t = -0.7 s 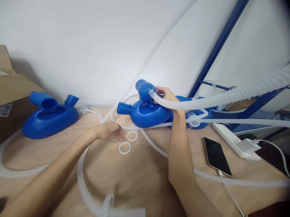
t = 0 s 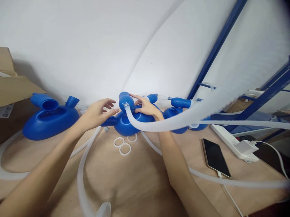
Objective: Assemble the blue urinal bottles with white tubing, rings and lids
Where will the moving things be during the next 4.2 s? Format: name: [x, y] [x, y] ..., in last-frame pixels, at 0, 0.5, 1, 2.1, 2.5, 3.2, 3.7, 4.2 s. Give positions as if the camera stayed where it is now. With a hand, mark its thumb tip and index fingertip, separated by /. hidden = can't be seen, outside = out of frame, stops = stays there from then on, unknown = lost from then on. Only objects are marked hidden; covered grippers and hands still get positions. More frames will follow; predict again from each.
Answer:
blue urinal bottle with funnel: [130, 119] [123, 124] [123, 124] [123, 123] [125, 123] [123, 125] [124, 125] [122, 129]
long white corrugated tube: [222, 93] [221, 52] [208, 52] [198, 67] [189, 63] [186, 67] [180, 73] [172, 64]
left hand: [119, 109]/[115, 104] [123, 113]/[111, 94] [114, 99]/[116, 99] [113, 99]/[111, 102] [122, 112]/[121, 107] [119, 112]/[117, 113] [111, 111]/[110, 111] [117, 106]/[110, 104]
right hand: [135, 111]/[129, 94] [126, 119]/[120, 96] [121, 118]/[116, 101] [127, 116]/[124, 98] [131, 112]/[126, 99] [130, 115]/[122, 102] [132, 114]/[124, 103] [130, 117]/[121, 104]

